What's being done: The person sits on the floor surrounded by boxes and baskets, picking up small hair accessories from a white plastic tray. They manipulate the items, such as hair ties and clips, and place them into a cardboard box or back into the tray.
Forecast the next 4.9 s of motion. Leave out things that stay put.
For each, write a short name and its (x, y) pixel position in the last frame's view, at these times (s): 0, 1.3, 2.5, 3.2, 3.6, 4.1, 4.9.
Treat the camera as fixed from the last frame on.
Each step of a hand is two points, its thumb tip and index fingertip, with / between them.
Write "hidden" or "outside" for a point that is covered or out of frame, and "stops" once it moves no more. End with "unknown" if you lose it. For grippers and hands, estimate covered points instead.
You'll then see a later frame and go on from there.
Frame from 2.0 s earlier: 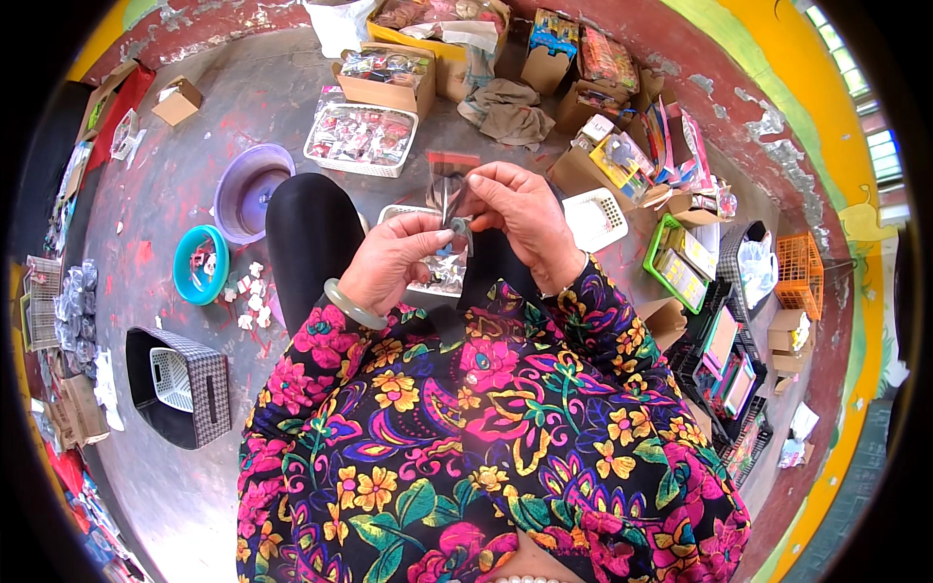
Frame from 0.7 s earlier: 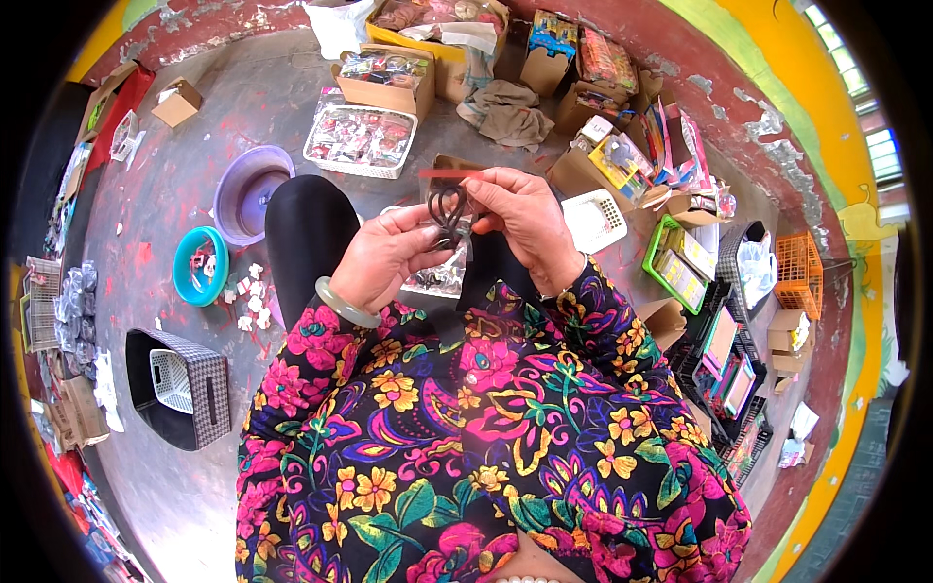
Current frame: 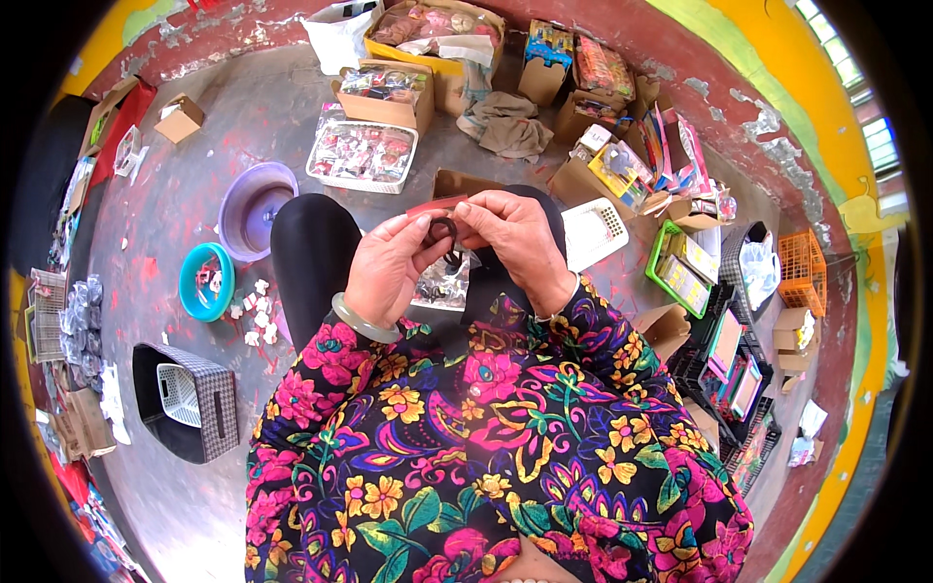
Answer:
black hair tie with bead: (443, 239) hidden hidden hidden hidden hidden (434, 272)
small clear plastic bag with red strip: (442, 229) hidden hidden hidden hidden hidden (434, 272)
left hand: (420, 219)/(439, 212) (448, 262)/(460, 259) (433, 271)/(443, 265) (445, 265)/(459, 256) (441, 274)/(454, 266) (448, 268)/(457, 253) (414, 253)/(437, 247)
right hand: (464, 205)/(454, 211) (452, 256)/(451, 252) (449, 268)/(450, 262) (458, 264)/(457, 257) (456, 268)/(462, 266) (458, 261)/(463, 257) (627, 292)/(624, 291)

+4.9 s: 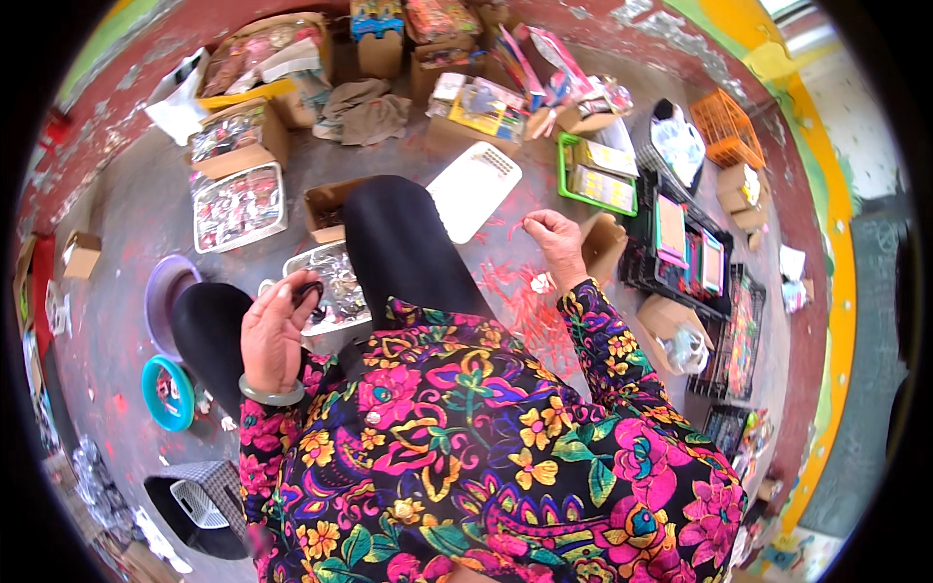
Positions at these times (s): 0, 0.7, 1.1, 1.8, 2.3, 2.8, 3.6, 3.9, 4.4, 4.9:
black hair tie with bead: (309, 299) (314, 303) (312, 304) (307, 307) (313, 299) (311, 299) (318, 299) (327, 308) stops
right hand: (527, 223)/(523, 222) (533, 291)/(537, 290) (550, 279)/(535, 293) (521, 272)/(516, 266) (368, 248)/(362, 231) (324, 272)/(323, 275) (327, 280)/(321, 276) (328, 278)/(322, 273) (330, 281)/(317, 271) (335, 283)/(322, 283)

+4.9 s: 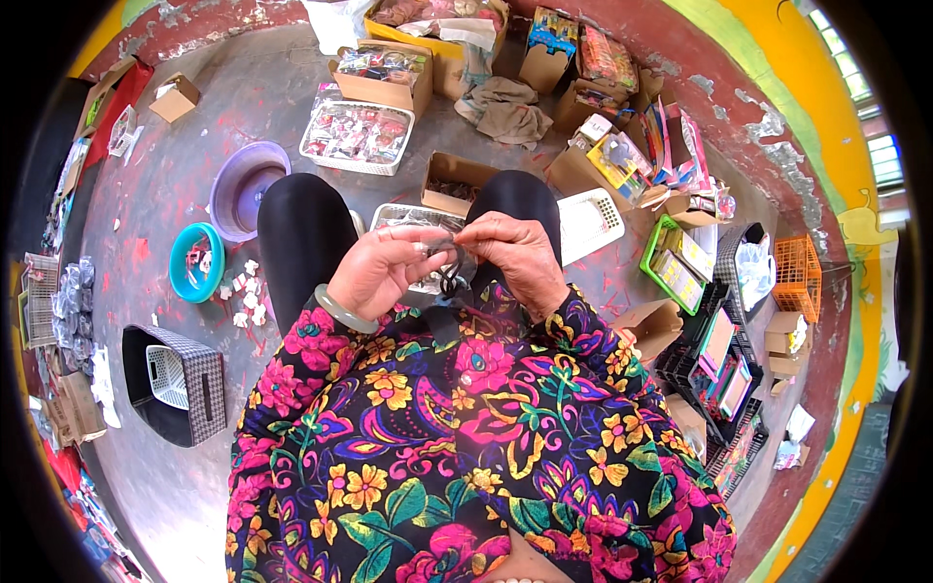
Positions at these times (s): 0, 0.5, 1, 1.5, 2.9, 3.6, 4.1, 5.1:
black hair tie with bead: (449, 268) (445, 268) (436, 249) (445, 259) (463, 267) (422, 200) (412, 212) hidden
small clear plastic bag with red strip: (448, 262) (444, 262) (436, 249) (445, 256) (461, 264) (424, 195) (416, 210) hidden
left hand: (419, 244)/(440, 234) (428, 233)/(441, 230) (419, 225)/(433, 221) (425, 226)/(446, 227) (436, 254)/(455, 243) (388, 198)/(404, 183) (335, 184)/(346, 172) (339, 194)/(355, 187)
right hand: (472, 246)/(460, 240) (467, 242)/(458, 238) (478, 220)/(469, 202) (468, 239)/(467, 240) (474, 238)/(463, 240) (459, 206)/(446, 205) (441, 208)/(438, 212) (580, 110)/(566, 106)

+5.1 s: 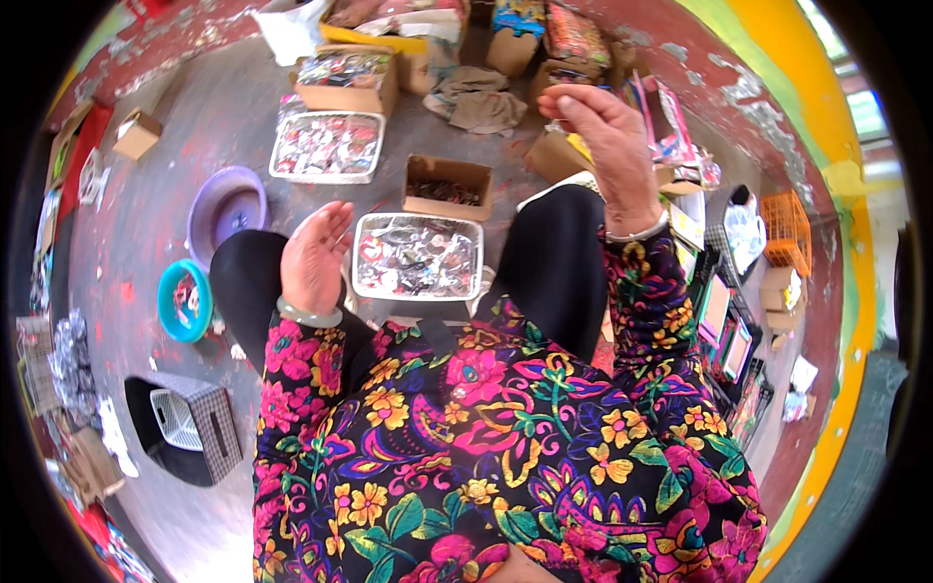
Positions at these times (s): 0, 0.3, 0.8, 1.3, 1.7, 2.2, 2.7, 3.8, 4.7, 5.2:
small clear plastic bag with red strip: hidden hidden hidden hidden hidden (545, 214) hidden (421, 277) (400, 238) (400, 242)
left hand: (319, 217)/(335, 206) (303, 212)/(314, 230) (288, 193)/(309, 209) (312, 193)/(330, 212) (316, 195)/(334, 216) (320, 198)/(336, 218) (329, 196)/(344, 215) (420, 279)/(428, 262) (383, 242)/(402, 236) (391, 246)/(408, 239)
right hand: (562, 102)/(546, 98) (629, 184)/(623, 178) (554, 218)/(572, 212) (551, 226)/(554, 229) (552, 220)/(554, 223) (553, 216)/(553, 218) (565, 215)/(564, 215) (434, 266)/(425, 263) (421, 263)/(410, 244) (420, 266)/(413, 252)

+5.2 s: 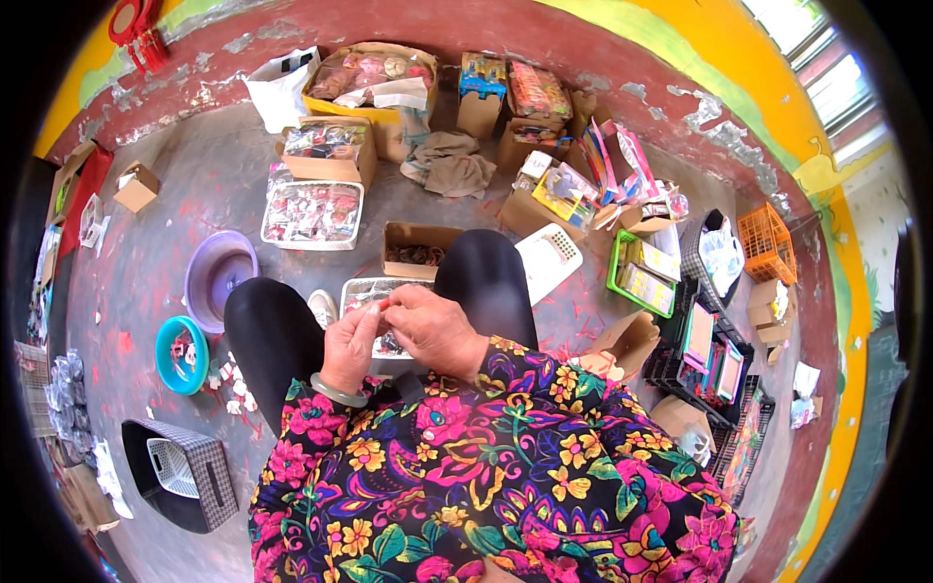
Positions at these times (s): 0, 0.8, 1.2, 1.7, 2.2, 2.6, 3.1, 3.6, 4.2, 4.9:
small clear plastic bag with red strip: (379, 306) (390, 304) (393, 315) hidden hidden hidden (354, 266) (338, 279) (356, 288) (353, 289)
left hand: (371, 310)/(387, 303) (382, 315)/(386, 302) (388, 319)/(391, 301) (399, 334)/(394, 296) (372, 296)/(366, 275) (358, 266)/(354, 244) (349, 269)/(353, 257) (326, 285)/(338, 271) (349, 292)/(360, 279) (346, 292)/(359, 278)
right hand: (397, 327)/(390, 315) (395, 331)/(397, 325) (398, 333)/(406, 328) (410, 337)/(400, 328) (385, 309)/(366, 299) (376, 281)/(356, 265) (395, 272)/(369, 259) (474, 251)/(481, 246) (458, 272)/(462, 272) (458, 242)/(462, 246)

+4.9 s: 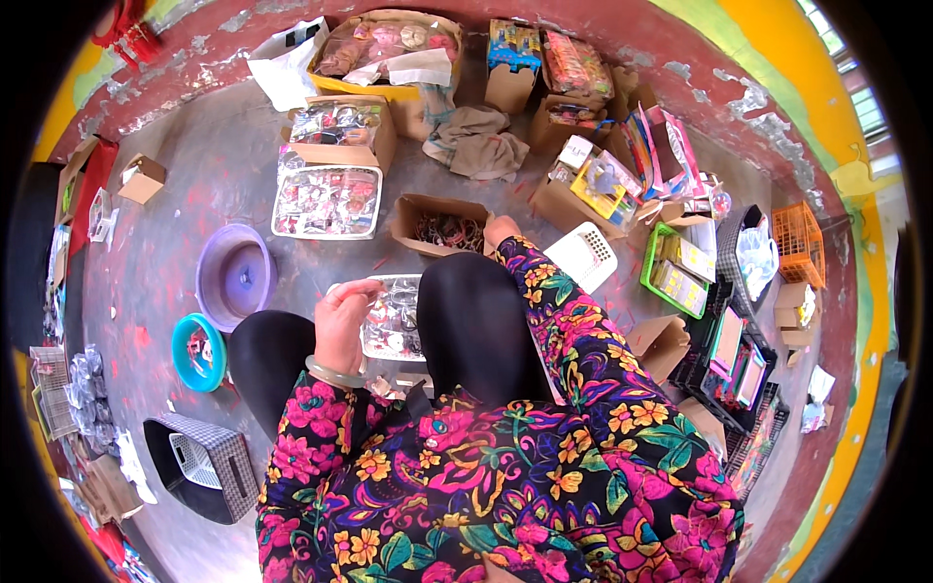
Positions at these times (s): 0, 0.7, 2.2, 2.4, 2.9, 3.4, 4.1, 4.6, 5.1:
small clear plastic bag with red strip: (370, 294) (375, 290) (369, 278) (355, 281) (376, 279) (371, 281) (375, 284) (377, 288) (367, 297)
cardboard box of hair ties: (442, 227) (469, 226) stops
white perforated plastic basket: (579, 259) (579, 259) (666, 350) (654, 340) (663, 358) (604, 332) (623, 322) (619, 329) (633, 323)
left hand: (363, 298)/(377, 283) (360, 293)/(372, 281) (358, 267)/(368, 257) (352, 270)/(360, 261) (360, 270)/(369, 261) (360, 276)/(368, 265) (360, 279)/(371, 270) (363, 282)/(373, 272) (353, 296)/(364, 286)
right hand: (487, 228)/(492, 232) (568, 296)/(566, 301) (661, 372)/(660, 371) (653, 362)/(652, 367) (646, 373)/(647, 378) (596, 358)/(597, 360) (613, 347)/(618, 350) (623, 343)/(632, 349) (521, 259)/(533, 254)

